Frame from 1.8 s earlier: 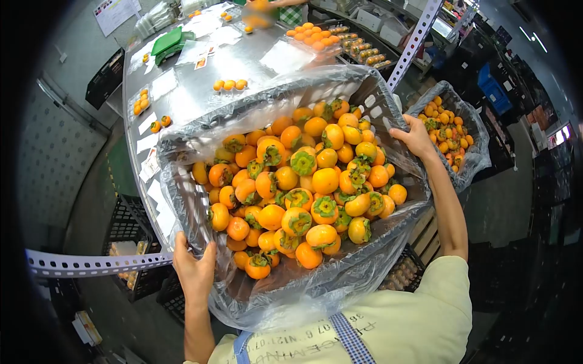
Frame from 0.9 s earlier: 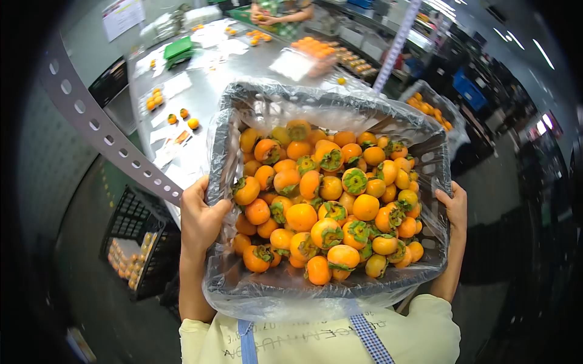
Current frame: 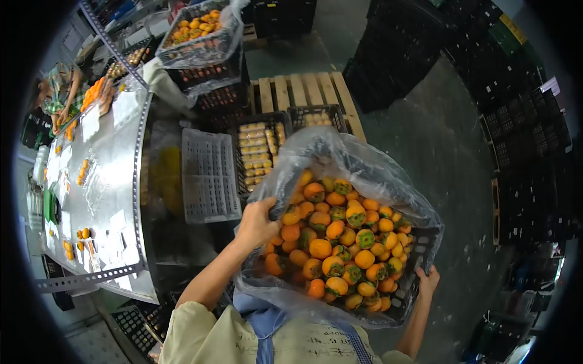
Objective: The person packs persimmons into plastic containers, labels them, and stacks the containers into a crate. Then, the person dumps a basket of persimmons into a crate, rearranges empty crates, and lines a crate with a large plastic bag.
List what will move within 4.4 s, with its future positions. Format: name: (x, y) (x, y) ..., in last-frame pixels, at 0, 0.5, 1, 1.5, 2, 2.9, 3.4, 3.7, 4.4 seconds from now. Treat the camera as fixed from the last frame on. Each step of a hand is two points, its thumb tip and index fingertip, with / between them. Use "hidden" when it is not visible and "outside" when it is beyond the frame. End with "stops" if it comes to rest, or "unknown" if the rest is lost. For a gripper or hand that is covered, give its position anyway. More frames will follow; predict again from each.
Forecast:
plastic-lined black crate of persimmons: (339, 235) (430, 231) (465, 191) (469, 131) (414, 45) outside outside outside (306, 15)
left hand: (277, 220)/(277, 212) (419, 191)/(422, 184) (462, 148)/(464, 144) (459, 102)/(458, 97) (398, 27)/(393, 26) outside outside outside (321, 11)/(320, 14)
right hand: (419, 269)/(422, 270) (459, 286)/(461, 292) (484, 254)/(484, 259) (503, 161)/(505, 163) (450, 46)/(454, 45) outside outside outside outside

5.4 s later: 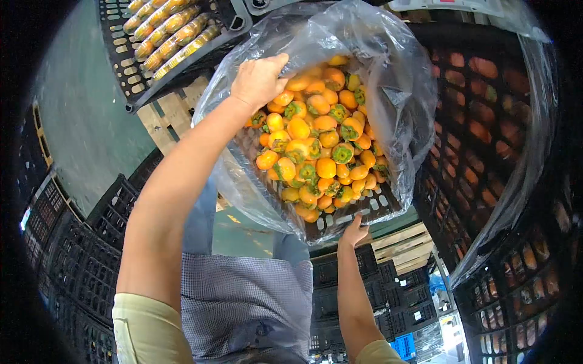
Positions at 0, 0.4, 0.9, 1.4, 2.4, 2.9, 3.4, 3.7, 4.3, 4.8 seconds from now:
plastic-lined black crate of persimmons: (314, 127) (316, 135) (326, 151) (335, 215) (343, 229) stops
left hand: (290, 75)/(283, 60) (299, 74)/(292, 59) (322, 104)/(315, 78) (290, 257)/(281, 247) outside outside (307, 363)/(307, 360) (318, 345)/(318, 344) (318, 353)/(318, 352) (318, 360)/(315, 360)
right hand: (364, 212)/(358, 218) (366, 212)/(362, 214) (369, 213)/(370, 213) (383, 271)/(383, 264) (376, 334)/(374, 333) (384, 353)/(384, 350) outside outside (373, 353)/(375, 350) (380, 357)/(381, 355)

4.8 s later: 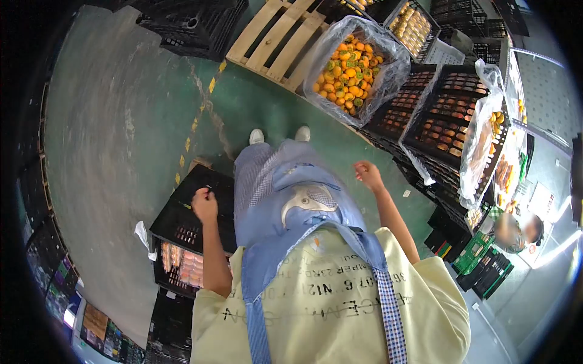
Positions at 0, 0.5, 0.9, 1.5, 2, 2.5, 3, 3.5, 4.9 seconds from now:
plastic-lined black crate of persimmons: (353, 71) (353, 71) (353, 71) (353, 71) (353, 71) (353, 71) (357, 58) (355, 56) (349, 59)
left hand: (208, 194)/(204, 191) (166, 233)/(150, 230) (163, 236)/(150, 230) (162, 237)/(151, 232) (168, 218)/(156, 214) (312, 60)/(300, 53) (331, 57)/(325, 52) (333, 51)/(330, 48) (228, 111)/(228, 113)
right hand: (356, 168)/(354, 167) (327, 203)/(327, 201) (318, 196)/(321, 191) (310, 189)/(313, 188) (347, 153)/(346, 154) (372, 100)/(367, 106) (365, 92)/(363, 100) (365, 87)/(363, 94) (394, 67)/(392, 68)

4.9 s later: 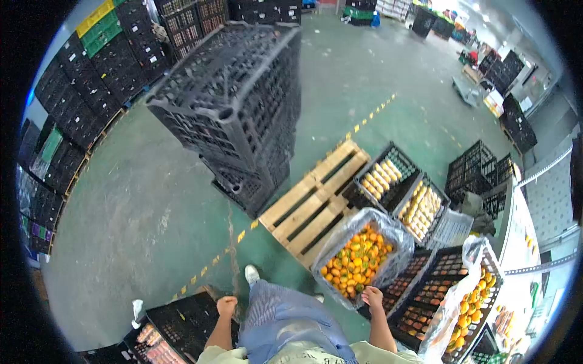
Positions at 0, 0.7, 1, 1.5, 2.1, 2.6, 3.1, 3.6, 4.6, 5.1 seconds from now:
upside-down black plastic crate: (232, 86) (232, 86) (232, 86) (232, 86) (232, 86) (232, 86) (232, 86) (255, 73) (260, 51) (263, 60)
left hand: (235, 300)/(235, 301) (167, 203)/(168, 201) (155, 206)/(156, 204) (124, 176)/(125, 176) (140, 102)/(141, 102) (156, 85)/(156, 86) (211, 25)/(212, 26) outside outside outside
right hand: (367, 286)/(366, 287) (262, 181)/(265, 182) (260, 160)/(262, 163) (209, 170)/(208, 172) (177, 153)/(175, 155) (186, 84)/(187, 87) (197, 6)/(199, 5) (203, 27)/(201, 33) (202, 16)/(200, 21) outside

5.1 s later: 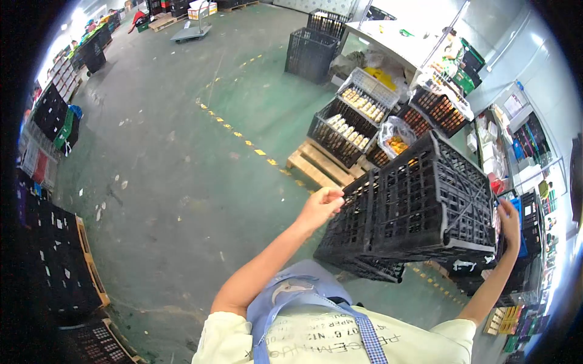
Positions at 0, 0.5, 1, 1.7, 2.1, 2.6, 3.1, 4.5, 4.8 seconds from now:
empty black plastic crate: (312, 47) (312, 47) (312, 47) (312, 47) (312, 47) (312, 47) (312, 47) (282, 13) (271, 9)
left hand: (345, 201)/(344, 195) (224, 166)/(224, 166) (197, 172)/(199, 172) (230, 17)/(230, 17) (233, 42)/(233, 42) (249, 11)/(249, 11) outside/(270, 0) outside outside
right hand: (498, 208)/(499, 200) (398, 46)/(394, 36) outside outside outside (303, 3)/(303, 6) (315, 15)/(313, 18) outside/(279, 1) outside

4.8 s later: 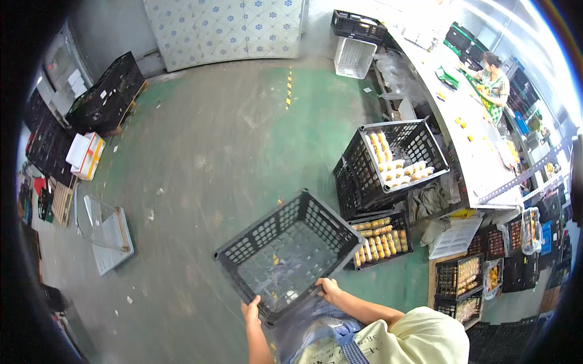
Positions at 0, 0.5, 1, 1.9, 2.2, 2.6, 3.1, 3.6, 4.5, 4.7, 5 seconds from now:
empty black plastic crate: (288, 257) (276, 159) (306, 68) (352, 61) (355, 61) (358, 72) (358, 83) stops
left hand: (259, 299)/(248, 293) (263, 185)/(251, 176) (293, 53)/(287, 54) (345, 27)/(344, 28) (346, 29)/(345, 30) (344, 43)/(341, 42) (354, 64)/(353, 65) (366, 66)/(366, 67) stops
right hand: (317, 283)/(320, 281) (323, 161)/(323, 161) (335, 59)/(335, 60) (367, 48)/(366, 48) (367, 44)/(367, 44) (363, 54)/(363, 55) (368, 66)/(369, 68) (404, 65)/(405, 66) (405, 60)/(405, 62) (402, 60)/(402, 61) (411, 74)/(415, 75)

